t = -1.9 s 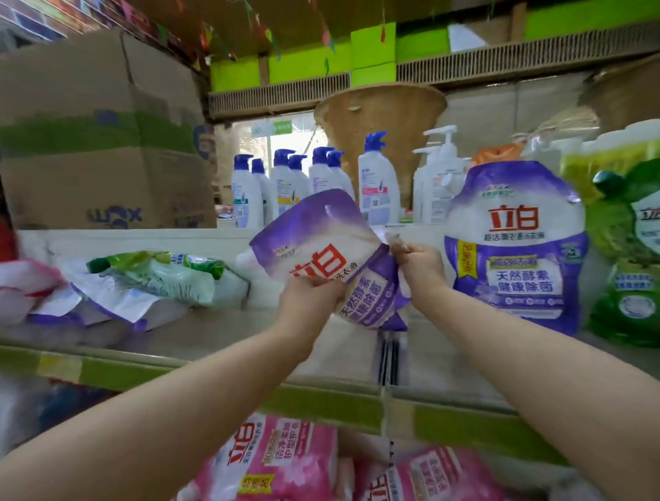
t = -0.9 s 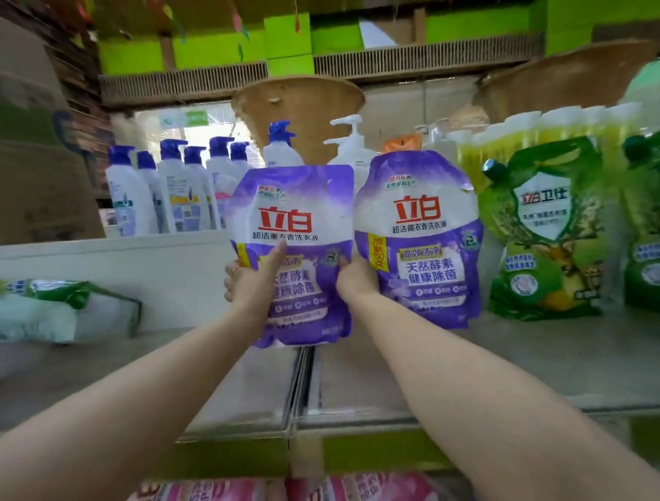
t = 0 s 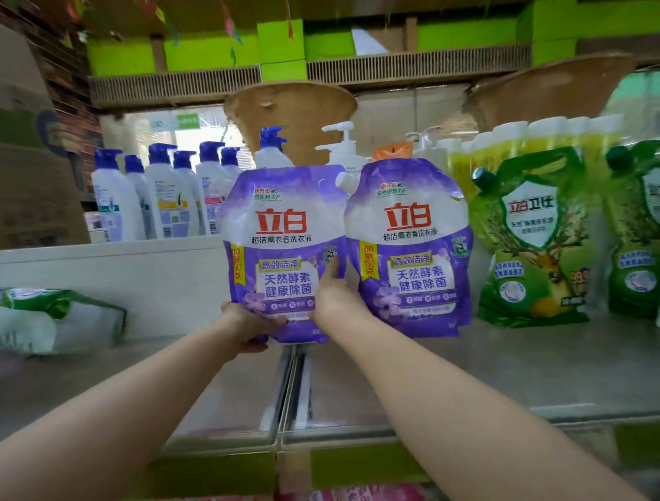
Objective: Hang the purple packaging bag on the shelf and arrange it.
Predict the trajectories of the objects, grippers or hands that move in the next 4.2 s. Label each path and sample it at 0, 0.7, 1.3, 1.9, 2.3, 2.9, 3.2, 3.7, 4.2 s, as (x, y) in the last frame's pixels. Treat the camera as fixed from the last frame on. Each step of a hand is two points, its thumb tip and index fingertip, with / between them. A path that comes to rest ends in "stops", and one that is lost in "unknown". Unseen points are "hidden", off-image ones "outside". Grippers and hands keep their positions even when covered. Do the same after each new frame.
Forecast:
purple detergent pouch: (286, 251) (289, 251) (300, 249) stops
green detergent pouch: (57, 320) (57, 320) (57, 320) outside outside (46, 342) (73, 301) (213, 278) (490, 261)
left hand: (291, 320)/(261, 312) (287, 319)/(269, 320) (55, 338)/(57, 328) outside outside/(9, 338) (37, 336)/(58, 329) (49, 320)/(53, 291) (197, 285)/(197, 276) (452, 261)/(449, 250)
right hand: (321, 307)/(337, 262) (322, 297)/(324, 262) (136, 316)/(147, 307) (12, 314)/(11, 287) (0, 341)/outside (84, 287)/(108, 294) (91, 252)/(126, 277) (266, 230)/(268, 241) (535, 218)/(520, 235)

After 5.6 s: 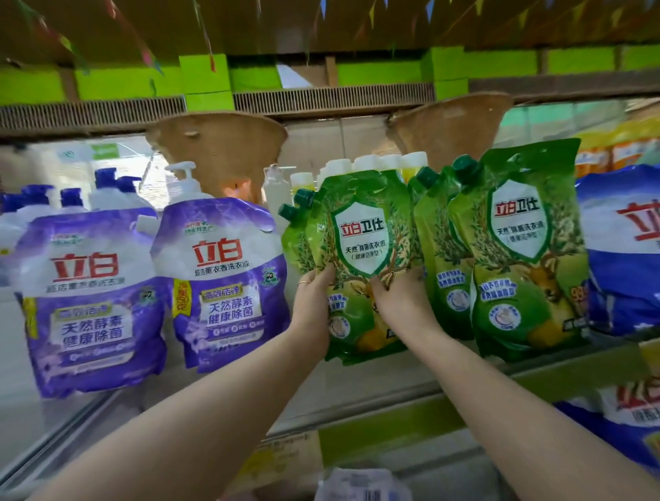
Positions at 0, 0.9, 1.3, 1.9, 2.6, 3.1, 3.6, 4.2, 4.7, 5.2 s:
green detergent pouch: (366, 263) (323, 276) stops
purple detergent pouch: outside outside outside outside outside outside outside (195, 293) (214, 288) (199, 287)
left hand: (334, 262)/(334, 265) outside outside outside outside outside outside (170, 309)/(171, 303) (190, 295)/(174, 294) (178, 306)/(173, 305)
right hand: (370, 276)/(415, 266) outside outside outside outside outside (94, 319)/(75, 322) (267, 288)/(248, 306) (279, 284)/(263, 305) (235, 300)/(265, 264)

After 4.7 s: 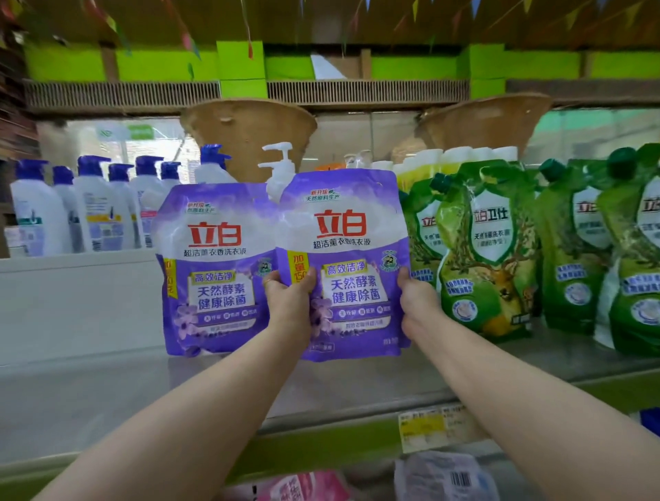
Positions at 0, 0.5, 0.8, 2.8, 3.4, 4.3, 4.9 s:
purple detergent pouch: (345, 263) (350, 257) (358, 256) hidden hidden (363, 259) (363, 259)
purple detergent pouch: hidden hidden hidden outside outside outside (182, 279)
left hand: (317, 269)/(298, 267) (316, 277)/(300, 277) (271, 298)/(265, 290) outside outside outside (78, 308)/(81, 295)
right hand: (395, 265)/(383, 284) (373, 275)/(402, 244) (328, 275)/(331, 248) outside outside outside (187, 269)/(188, 281)

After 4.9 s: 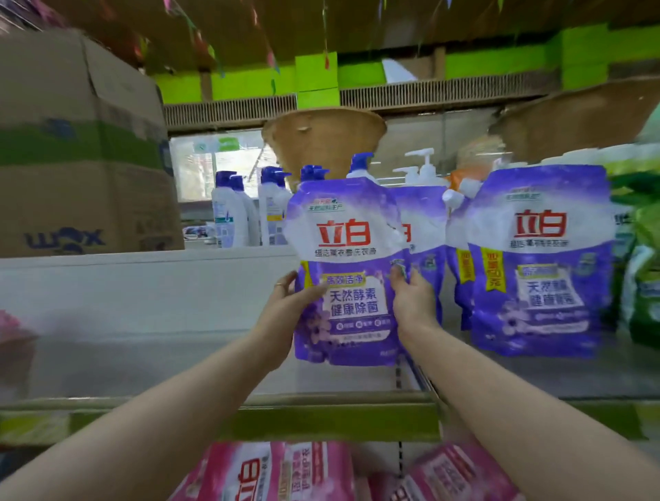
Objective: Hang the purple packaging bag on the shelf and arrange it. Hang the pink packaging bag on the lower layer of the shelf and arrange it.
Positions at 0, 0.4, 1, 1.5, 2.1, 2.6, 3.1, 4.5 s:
purple detergent pouch: (349, 271) (390, 269) (385, 263) (391, 259) (410, 264) stops
pink detergent pouch: outside outside outside outside outside outside outside (89, 355)
left hand: (325, 286)/(310, 277) (390, 319)/(358, 315) (390, 317)/(355, 315) (398, 323)/(366, 316) (299, 311)/(291, 303) (38, 326)/(41, 317) outside outside
right hand: (393, 260)/(387, 270) (444, 259)/(437, 267) (423, 292)/(430, 264) (403, 324)/(408, 289) (314, 298)/(309, 290) (60, 290)/(59, 283) outside (52, 316)/(70, 328)

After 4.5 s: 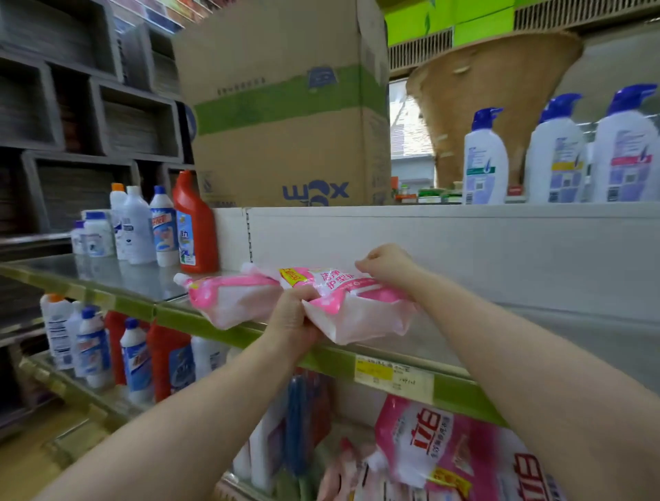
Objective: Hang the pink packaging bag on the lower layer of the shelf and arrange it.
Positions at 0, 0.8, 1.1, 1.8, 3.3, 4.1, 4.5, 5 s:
pink detergent pouch: (345, 302) (342, 294) (340, 285) (421, 251) hidden outside outside outside
left hand: (324, 302)/(320, 292) (325, 307)/(338, 290) (342, 285)/(346, 277) (397, 318)/(395, 284) unknown
right hand: (356, 264)/(363, 277) (330, 247)/(345, 256) (344, 225)/(351, 230) (472, 202)/(492, 178) unknown

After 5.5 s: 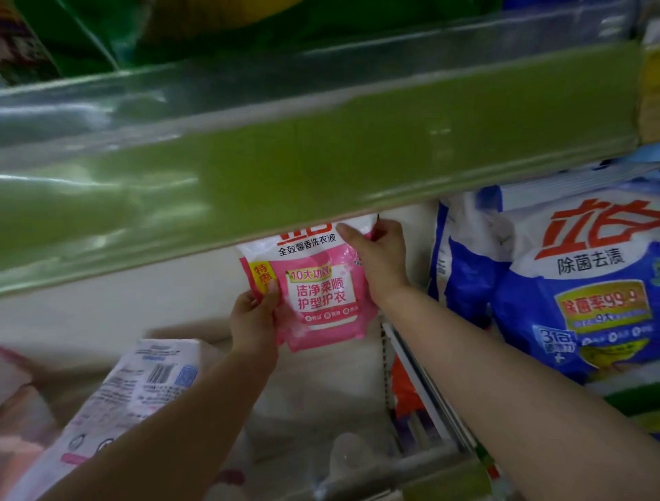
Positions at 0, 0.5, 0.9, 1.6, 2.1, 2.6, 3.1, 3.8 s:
pink detergent pouch: (315, 277) (307, 287) (328, 268) (328, 268) hidden hidden hidden hidden
left hand: (276, 280)/(282, 286) (261, 298)/(245, 286) (87, 399)/(100, 412) unknown
right hand: (334, 229)/(358, 235) (307, 231)/(301, 232) (174, 357)/(155, 366) unknown

